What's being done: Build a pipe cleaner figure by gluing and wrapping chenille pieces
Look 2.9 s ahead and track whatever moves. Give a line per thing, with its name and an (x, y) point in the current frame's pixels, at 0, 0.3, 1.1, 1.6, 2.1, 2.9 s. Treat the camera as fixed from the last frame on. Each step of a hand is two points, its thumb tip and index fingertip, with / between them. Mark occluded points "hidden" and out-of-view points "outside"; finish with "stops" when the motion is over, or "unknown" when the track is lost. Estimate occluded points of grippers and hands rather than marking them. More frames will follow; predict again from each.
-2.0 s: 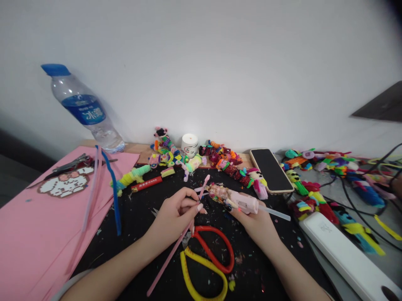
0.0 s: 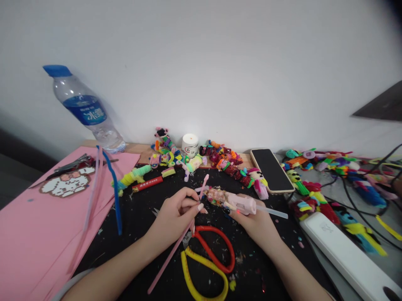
pink hot glue gun: (232, 199) (235, 197) (233, 200) (237, 196) (240, 197) (225, 191)
left hand: (203, 204)/(197, 203) (203, 204)/(197, 203) (204, 204)/(198, 203) (204, 204)/(198, 204) (201, 200)/(194, 199) (206, 210)/(203, 209)
right hand: (230, 208)/(230, 207) (232, 206)/(231, 204) (229, 208)/(229, 207) (232, 205)/(231, 203) (233, 204)/(231, 199) (242, 201)/(235, 189)

